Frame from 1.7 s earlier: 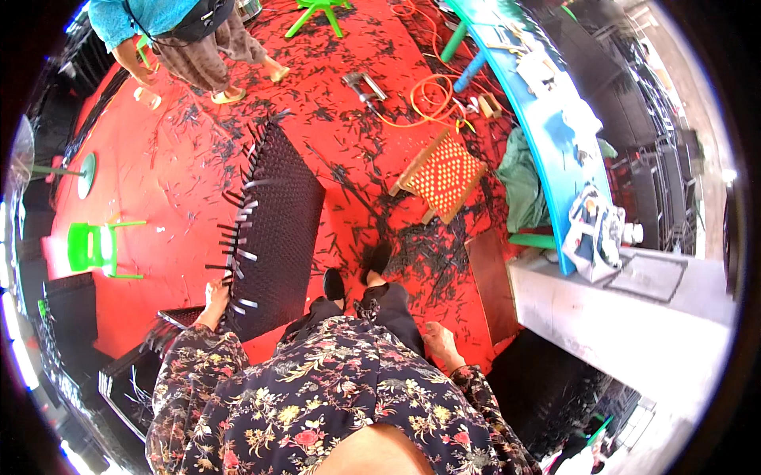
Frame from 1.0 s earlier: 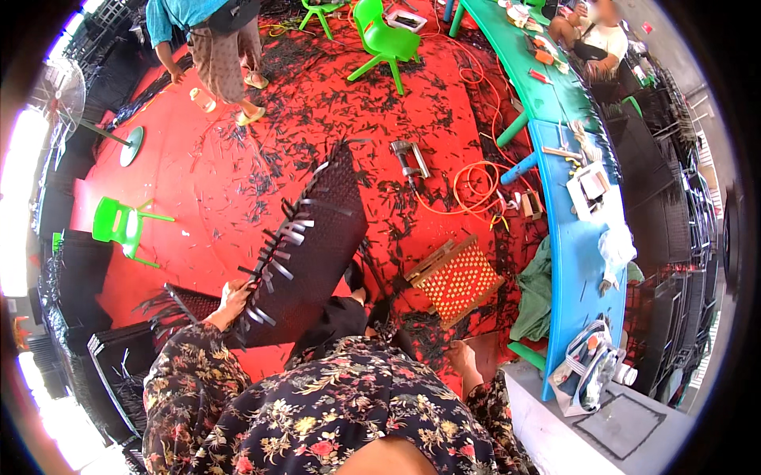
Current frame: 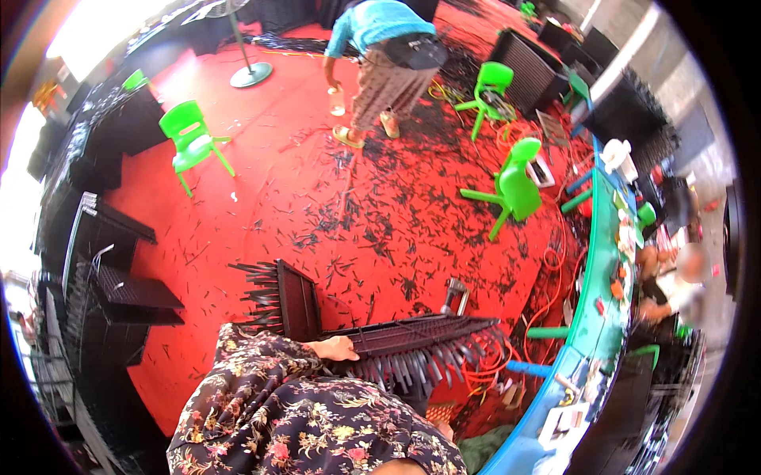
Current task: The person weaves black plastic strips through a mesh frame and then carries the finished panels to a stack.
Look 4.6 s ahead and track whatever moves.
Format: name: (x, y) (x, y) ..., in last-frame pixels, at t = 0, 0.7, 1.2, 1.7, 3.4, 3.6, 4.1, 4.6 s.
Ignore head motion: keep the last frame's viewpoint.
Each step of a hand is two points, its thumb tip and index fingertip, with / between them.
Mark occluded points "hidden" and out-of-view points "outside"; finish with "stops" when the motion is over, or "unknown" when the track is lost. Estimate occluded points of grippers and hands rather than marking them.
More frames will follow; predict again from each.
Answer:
black woven L-shaped panel: (386, 341) (377, 341) (377, 341) (377, 341) (404, 349) (404, 350) (395, 348) (403, 349)
left hand: (357, 358)/(348, 354) (249, 382)/(239, 383) (343, 393)/(336, 392) (391, 363)/(385, 356) (366, 377)/(361, 368) (347, 356)/(340, 351) (291, 355)/(287, 352) (308, 352)/(302, 344)
right hand: (428, 425)/(431, 422) (469, 429)/(469, 429) (470, 385)/(475, 379) (469, 366)/(475, 358) (502, 311)/(507, 301) (499, 320)/(507, 311) (508, 316)/(515, 308) (530, 306)/(531, 300)

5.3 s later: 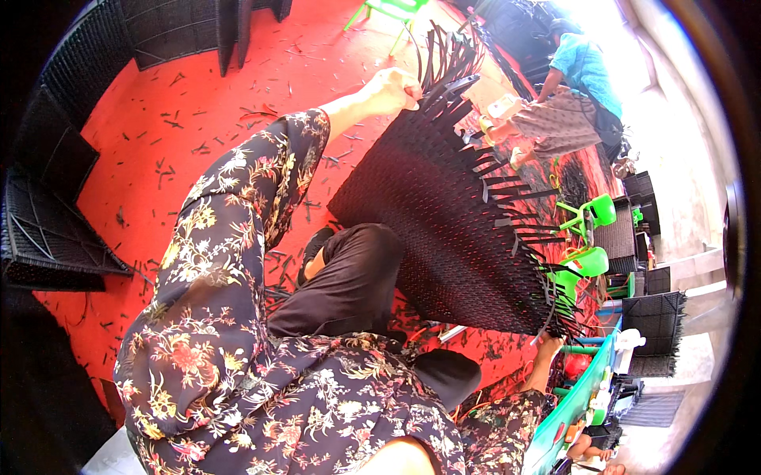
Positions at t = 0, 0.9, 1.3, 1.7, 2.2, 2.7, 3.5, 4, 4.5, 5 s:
black woven L-shaped panel: (442, 228) (462, 228) (463, 231) (465, 231) (446, 245) (464, 249) (469, 242) (471, 250) (467, 247) (462, 238)
left hand: (412, 107)/(412, 101) (422, 148)/(411, 127) (436, 153)/(420, 132) (411, 156)/(400, 136) (340, 141)/(334, 136) (397, 205)/(402, 195) (364, 187)/(363, 177) stops
right hand: (544, 329)/(547, 325) (560, 340)/(566, 332) (567, 345)/(570, 344) (564, 341)/(565, 341) (533, 324)/(549, 320) (552, 314)/(565, 308) (565, 295)/(572, 292) (576, 302)/(576, 300) (572, 296)/(573, 294) (570, 290)/(570, 290)

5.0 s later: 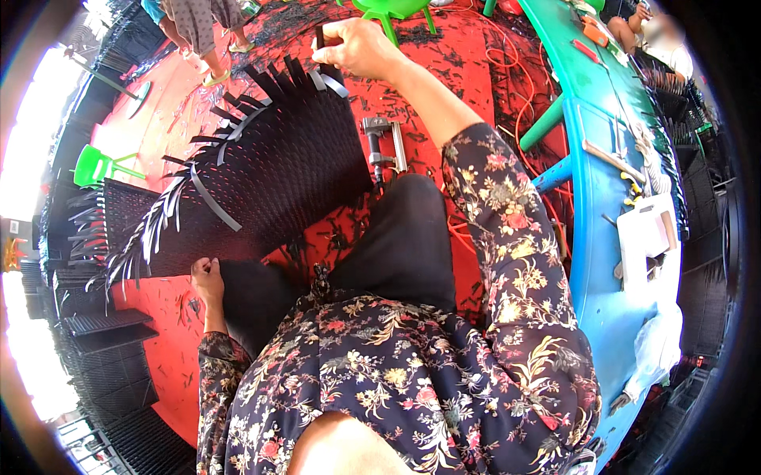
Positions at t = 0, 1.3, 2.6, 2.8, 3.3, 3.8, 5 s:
black woven L-shaped panel: (250, 184) (254, 181) (241, 190) (243, 189) (243, 188) (239, 186) (235, 189)
right hand: (315, 56)/(320, 54) (321, 74)/(327, 56) (322, 68)/(322, 34) (317, 73)/(317, 34) (306, 74)/(305, 31) (290, 74)/(290, 28) (277, 87)/(269, 35)

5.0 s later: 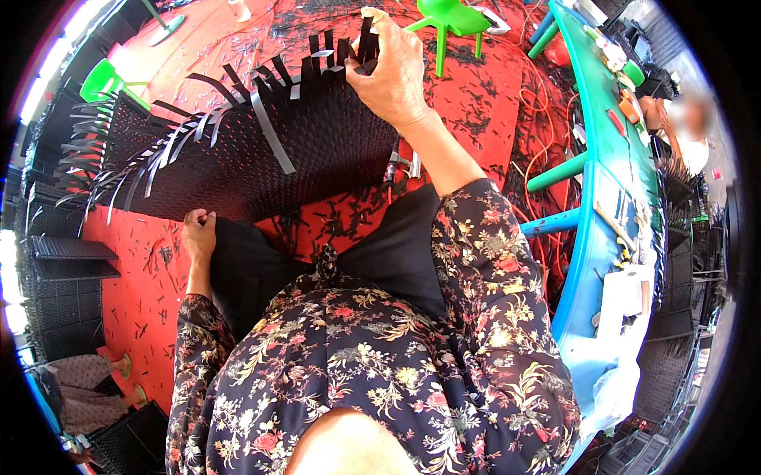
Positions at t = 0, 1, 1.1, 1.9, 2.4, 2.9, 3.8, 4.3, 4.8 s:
black woven L-shaped panel: (271, 148) (255, 158) (253, 159) (245, 158) (241, 154) (240, 154) stops
left hand: (211, 213)/(203, 212) (212, 214)/(204, 213) (213, 213)/(205, 212) (309, 159)/(292, 109) (326, 140)/(295, 82) (333, 133)/(304, 80) (316, 140)/(280, 87) (316, 130)/(289, 90) (318, 140)/(285, 93)
right hand: (348, 63)/(366, 11) (344, 67)/(358, 18) (346, 74)/(355, 18) (332, 66)/(367, 1) (321, 65)/outside (302, 81)/(298, 58) (303, 59)/(309, 50) (283, 70)/(265, 38) (281, 62)/(274, 53)

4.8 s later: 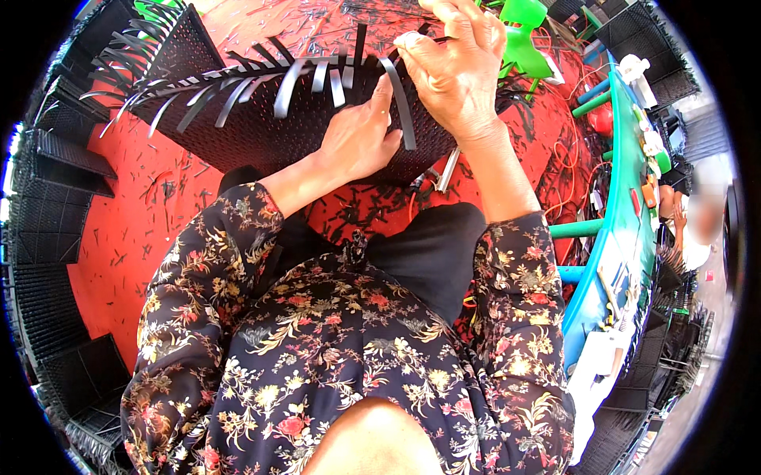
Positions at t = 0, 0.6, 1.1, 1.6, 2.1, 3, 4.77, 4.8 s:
black woven L-shaped panel: (315, 119) (317, 122) (325, 120) (320, 121) (332, 138) (319, 123) (311, 124) (310, 124)
left hand: (392, 132)/(378, 77) (376, 126)/(356, 69) (369, 122)/(361, 79) (365, 126)/(356, 73) (367, 120)/(359, 60) (381, 122)/(362, 64) (370, 124)/(348, 69) (370, 123)/(349, 71)
right hand: (409, 51)/(410, 40) (411, 49)/(414, 41) (413, 47)/(415, 40) (411, 51)/(415, 41) (411, 43)/(418, 37) (382, 50)/outside (362, 59)/(354, 15) (358, 61)/(355, 22)

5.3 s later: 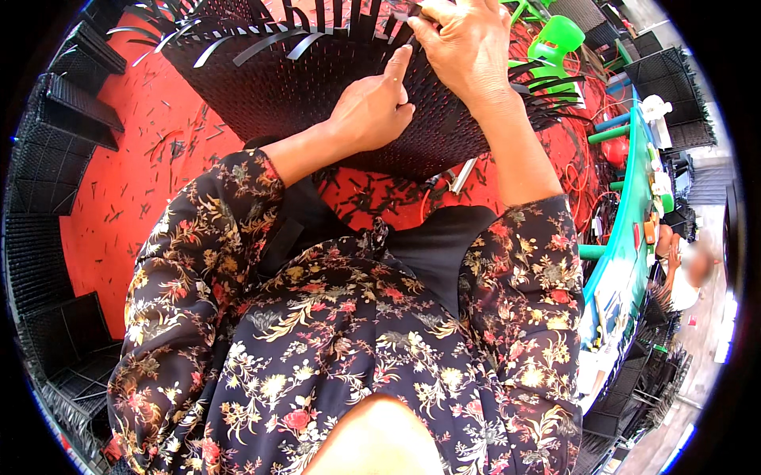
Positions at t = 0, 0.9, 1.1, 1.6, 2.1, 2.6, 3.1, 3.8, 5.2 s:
black woven L-shaped panel: (354, 93) (339, 88) (339, 90) (338, 91) (340, 90) (335, 89) (339, 90) (345, 91) (350, 94)
left hand: (407, 109)/(394, 49) (396, 101)/(385, 57) (402, 103)/(382, 40) (389, 112)/(368, 48) (385, 92)/(359, 33) (395, 88)/(380, 41) (354, 93)/(325, 37) (378, 86)/(346, 29) (365, 80)/(325, 22)
right hand: (416, 23)/(425, 12) (379, 24)/outside (383, 6)/outside outside outside (347, 40)/outside outside (343, 17)/outside (344, 6)/outside

